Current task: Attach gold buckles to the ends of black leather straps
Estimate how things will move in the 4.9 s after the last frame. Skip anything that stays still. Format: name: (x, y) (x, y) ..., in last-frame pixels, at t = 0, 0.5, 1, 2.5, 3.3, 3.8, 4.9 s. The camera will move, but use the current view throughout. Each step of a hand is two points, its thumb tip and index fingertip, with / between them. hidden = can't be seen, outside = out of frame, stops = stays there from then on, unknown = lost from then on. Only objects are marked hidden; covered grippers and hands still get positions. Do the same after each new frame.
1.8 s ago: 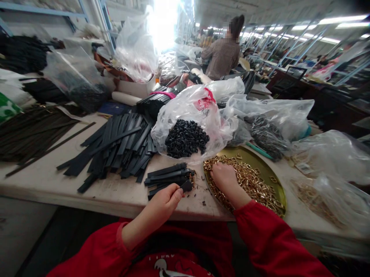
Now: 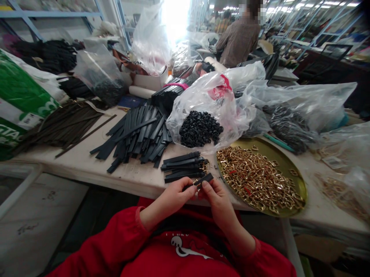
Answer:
black leather strap: (200, 182) (198, 186) (193, 165) (191, 172) (186, 187) (192, 188) (194, 205)
gold buckle: (197, 185) (196, 185) (201, 162) hidden hidden hidden hidden
left hand: (197, 187)/(196, 194) (199, 188)/(193, 195) (192, 167)/(192, 168) (194, 176)/(196, 172) (193, 189)/(190, 188) (192, 192)/(194, 189) (195, 207)/(194, 218)
right hand: (202, 182)/(200, 187) (199, 184)/(202, 187) (210, 140)/(209, 139) (198, 170)/(198, 170) (196, 187)/(199, 192) (195, 185)/(197, 186) (199, 203)/(197, 206)

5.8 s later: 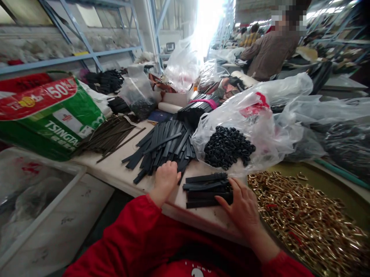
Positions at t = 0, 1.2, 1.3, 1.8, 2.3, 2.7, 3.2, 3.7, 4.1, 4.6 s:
black leather strap: (180, 168) (211, 241) (211, 242) (228, 205) (228, 215) (228, 214) (227, 214) (236, 211) (232, 201) (223, 201)
gold buckle: hidden hidden hidden hidden hidden hidden hidden hidden (249, 201) (227, 211)
small black keeper loop: hidden (237, 174) (237, 185) (241, 201) (239, 211) (236, 209) hidden hidden hidden hidden
left hand: (178, 172)/(176, 170) (228, 213)/(233, 203) (229, 215)/(235, 205) (225, 212)/(228, 216) (222, 218)/(220, 229) (225, 216)/(225, 219) (228, 220)/(230, 202) (237, 217)/(235, 222) (241, 215)/(235, 209) (227, 210)/(223, 214)
right hand: (217, 196)/(229, 178) (234, 176)/(237, 174) (234, 189)/(241, 190) (244, 204)/(243, 200) (240, 215)/(238, 210) (238, 209)/(235, 207) (233, 210)/(233, 210) (262, 191)/(260, 191) (249, 198)/(249, 200) (229, 218)/(230, 216)

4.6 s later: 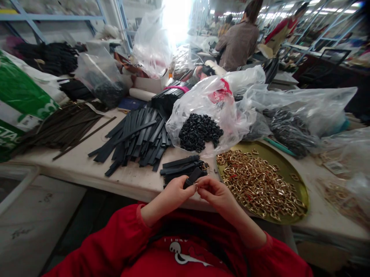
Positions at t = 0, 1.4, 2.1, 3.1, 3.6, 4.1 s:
black leather strap: (193, 178) (199, 192) (194, 186) (190, 170) (195, 180) (193, 186)
gold buckle: (196, 185) (198, 193) (191, 185) hidden hidden hidden
left hand: (196, 185)/(193, 189) (197, 197)/(195, 202) (195, 191)/(191, 187) (191, 171)/(189, 177) (199, 185)/(196, 188) (195, 183)/(188, 176)
right hand: (197, 190)/(198, 189) (203, 187)/(199, 193) (199, 187)/(195, 195) (196, 164)/(198, 167) (201, 180)/(199, 180) (201, 186)/(195, 181)

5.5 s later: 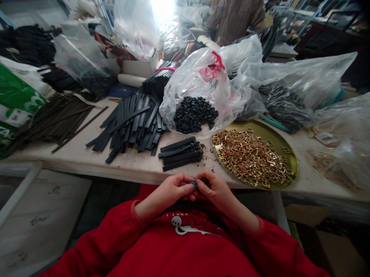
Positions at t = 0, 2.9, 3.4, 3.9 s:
black leather strap: (195, 185) hidden hidden (199, 166)

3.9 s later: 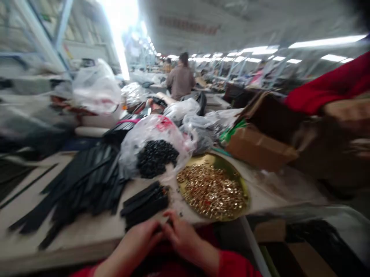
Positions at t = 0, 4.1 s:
left hand: (166, 230)/(163, 233) (268, 178)/(266, 179)
right hand: (163, 228)/(161, 219) (289, 176)/(285, 178)

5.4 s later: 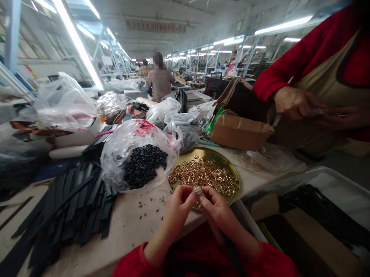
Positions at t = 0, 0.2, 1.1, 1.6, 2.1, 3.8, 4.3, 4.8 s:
beige strap with buckle: (207, 212) (208, 215) (185, 237) (199, 209) (199, 210) hidden hidden (236, 144)
brown cardboard box: (242, 117) (242, 117) (242, 117) (242, 117) (242, 117) (242, 117) (242, 109) (240, 110)
left hand: (195, 193)/(194, 193) (198, 196)/(194, 193) (193, 209)/(190, 213) (202, 205)/(199, 211) (204, 208)/(200, 214) unknown
right hand: (199, 197)/(196, 194) (199, 199)/(196, 192) (193, 200)/(193, 207) (202, 197)/(199, 205) (200, 200)/(201, 206) (229, 143)/(230, 135) (236, 134)/(236, 130) (233, 139)/(231, 135)

